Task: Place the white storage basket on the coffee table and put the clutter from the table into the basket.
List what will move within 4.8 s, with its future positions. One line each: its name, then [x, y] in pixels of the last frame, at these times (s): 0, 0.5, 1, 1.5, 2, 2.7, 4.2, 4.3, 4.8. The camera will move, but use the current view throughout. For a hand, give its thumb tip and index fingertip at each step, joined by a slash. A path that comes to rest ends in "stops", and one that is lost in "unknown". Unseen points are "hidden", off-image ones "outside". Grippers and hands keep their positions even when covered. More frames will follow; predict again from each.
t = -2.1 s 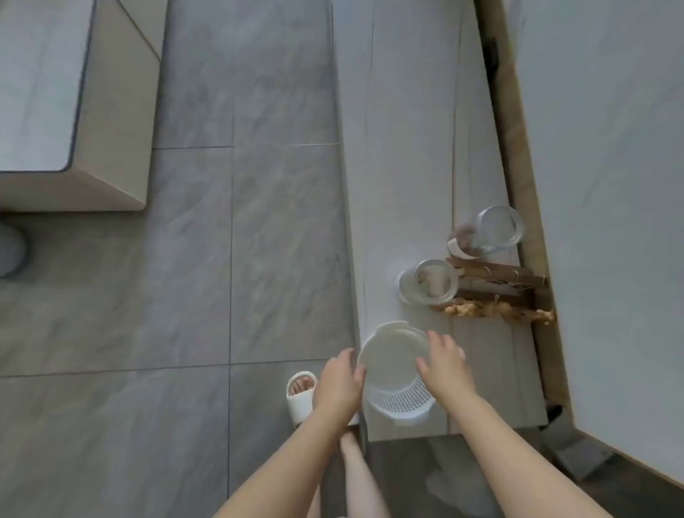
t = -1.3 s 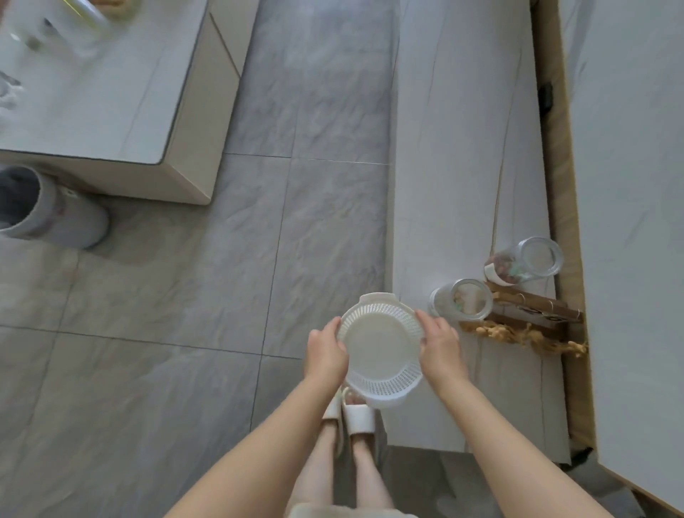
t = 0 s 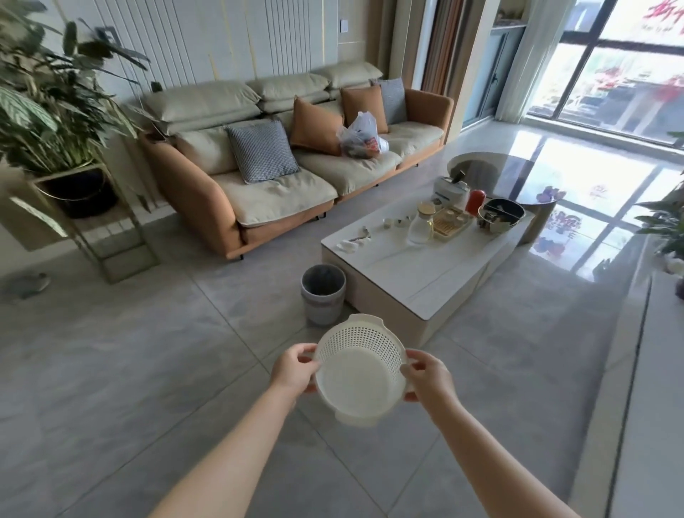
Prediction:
white perforated plastic basket: [360, 370] [329, 305] [306, 259] [270, 218] [262, 187] [271, 165] [337, 202] [335, 204] [336, 210]
left hand: [320, 362]/[320, 348] [295, 302]/[295, 295] [278, 259]/[279, 254] [247, 214]/[249, 212] [243, 183]/[245, 182] [260, 159]/[263, 161] [331, 195]/[335, 196] [329, 198]/[334, 198] [331, 204]/[337, 205]
right hand: [404, 367]/[399, 350] [366, 301]/[358, 290] [338, 255]/[332, 249] [297, 219]/[297, 216] [284, 188]/[285, 188] [288, 170]/[290, 171] [356, 215]/[359, 219] [362, 222]/[366, 225] [363, 228]/[365, 229]

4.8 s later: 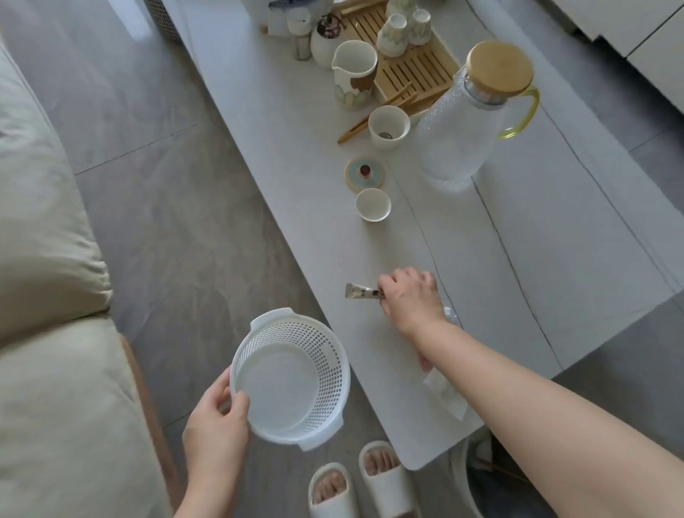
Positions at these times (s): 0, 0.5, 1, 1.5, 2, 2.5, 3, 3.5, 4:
white perforated plastic basket: [290, 379] [302, 384] [310, 381] [312, 377] [308, 376] [323, 403] [334, 422] [325, 422] [317, 412]
white printed sachet wrapper: [367, 292] [303, 387] [298, 388] [289, 387] [296, 380] [302, 409] [313, 428] [307, 427] [302, 416]
pink sachet wrapper: [424, 362] [424, 362] [407, 325] [314, 381] [319, 370] [315, 385] [349, 426] [340, 419] [333, 410]
crumpled white tissue: [450, 315] [450, 315] [450, 315] [450, 315] [430, 318] [332, 398] [327, 416] [325, 416] [317, 404]
folded white tissue: [447, 391] [447, 391] [447, 391] [447, 391] [447, 391] [447, 391] [452, 377] [437, 375] [438, 278]
left hand: [244, 396]/[242, 364] [253, 397]/[254, 359] [256, 387]/[263, 352] [258, 384]/[265, 349] [254, 377]/[256, 347] [267, 410]/[273, 373] [280, 429]/[285, 389] [274, 428]/[277, 394] [268, 415]/[270, 385]
right hand: [387, 293]/[383, 286] [340, 364]/[337, 339] [416, 338]/[421, 331] [391, 357]/[392, 343] [431, 317]/[432, 305] [342, 388]/[332, 359] [466, 378]/[456, 364] [443, 367]/[452, 360] [455, 283]/[440, 272]

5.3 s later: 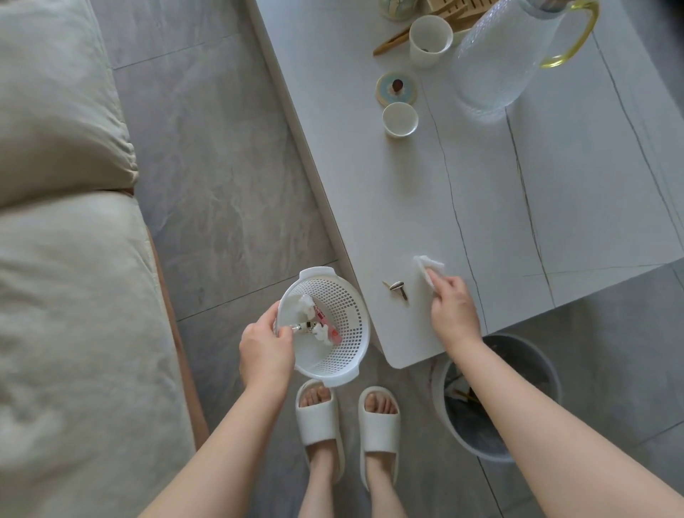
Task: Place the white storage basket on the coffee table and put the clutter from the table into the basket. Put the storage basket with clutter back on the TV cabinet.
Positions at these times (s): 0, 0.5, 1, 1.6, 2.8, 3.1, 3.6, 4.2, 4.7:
white perforated plastic basket: [323, 327] [328, 337] [329, 340] [328, 343] [392, 276] outside hidden hidden hidden
white printed sachet wrapper: [300, 327] [306, 336] [305, 339] [303, 343] hidden hidden hidden hidden hidden
pink sachet wrapper: [328, 328] [329, 336] [332, 337] [331, 340] [409, 262] [617, 253] hidden hidden hidden
crumpled white tissue: [313, 319] [315, 328] [319, 331] [315, 334] [354, 228] [633, 166] hidden hidden hidden
folded white tissue: [430, 271] [425, 284] [394, 328] [446, 319] [387, 334] hidden hidden hidden hidden
small torn wrapper scrap: [395, 286] [308, 329] [312, 332] [310, 337] hidden hidden hidden hidden hidden
left hand: [282, 329]/[287, 299] [288, 338]/[293, 310] [288, 345]/[293, 314] [291, 339]/[290, 315] [287, 307]/[287, 234] [509, 263]/[450, 149] unknown
right hand: [437, 290]/[427, 266] [447, 308]/[427, 270] [413, 346]/[403, 308] [454, 346]/[449, 316] [482, 322]/[486, 274] outside unknown

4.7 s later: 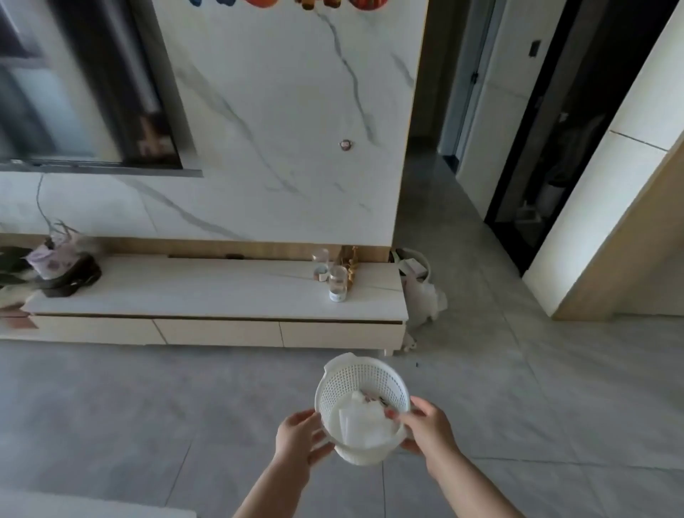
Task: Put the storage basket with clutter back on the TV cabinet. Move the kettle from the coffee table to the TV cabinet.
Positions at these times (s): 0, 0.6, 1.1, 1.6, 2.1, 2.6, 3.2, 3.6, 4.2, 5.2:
white perforated plastic basket: [362, 409] [379, 297] [375, 268] [372, 275] [370, 288] stops
pink sachet wrapper: [385, 407] [391, 298] [381, 267] [376, 274] [373, 287] stops
crumpled white tissue: [356, 398] [373, 288] [367, 260] [363, 267] [360, 281] [360, 272] hidden hidden hidden hidden
folded white tissue: [362, 425] [379, 307] [376, 274] [370, 280] [369, 293] stops
left hand: [324, 418]/[323, 417] [355, 299]/[353, 298] [355, 267]/[357, 268] [354, 272]/[356, 274] [358, 288]/[354, 291] [358, 279]/[356, 283] [319, 269]/[317, 278] [266, 302]/[273, 311] [181, 394]/[185, 411] outside
right hand: [392, 415]/[396, 399] [404, 301]/[402, 292] [395, 268]/[393, 264] [389, 275]/[390, 274] [386, 288]/[386, 286] [376, 276]/[374, 275] [327, 258]/[324, 263] [277, 281]/[277, 287] [187, 358]/[182, 364] outside

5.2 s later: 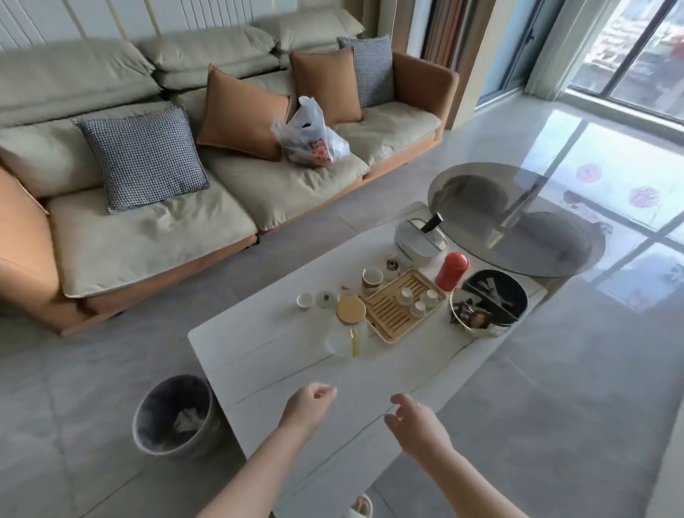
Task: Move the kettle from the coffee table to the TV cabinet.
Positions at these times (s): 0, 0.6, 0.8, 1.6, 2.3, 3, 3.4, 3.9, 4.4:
glass kettle with wooden lid: [348, 324] [348, 324] [348, 324] [370, 332] [523, 429] outside outside outside outside
left hand: [334, 388]/[333, 392] [335, 306]/[334, 303] [339, 304]/[333, 298] [363, 315]/[361, 309] [534, 415]/[526, 403] outside outside outside outside
right hand: [386, 410]/[391, 392] [359, 336]/[365, 332] [355, 333]/[361, 329] [377, 343]/[377, 346] [538, 459]/[538, 453] outside outside outside outside

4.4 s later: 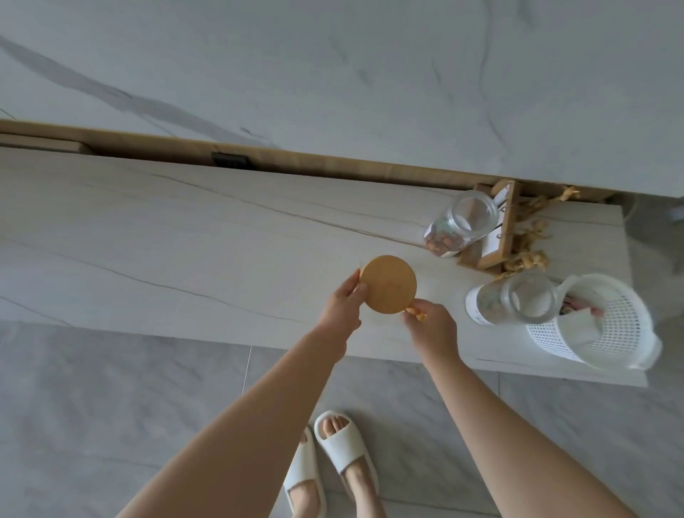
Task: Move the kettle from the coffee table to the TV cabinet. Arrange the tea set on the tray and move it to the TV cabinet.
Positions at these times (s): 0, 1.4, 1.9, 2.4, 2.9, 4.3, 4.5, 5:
left hand: [364, 282]/[358, 267] outside outside outside outside outside outside outside
right hand: [408, 309]/[402, 312] outside outside outside outside outside outside outside

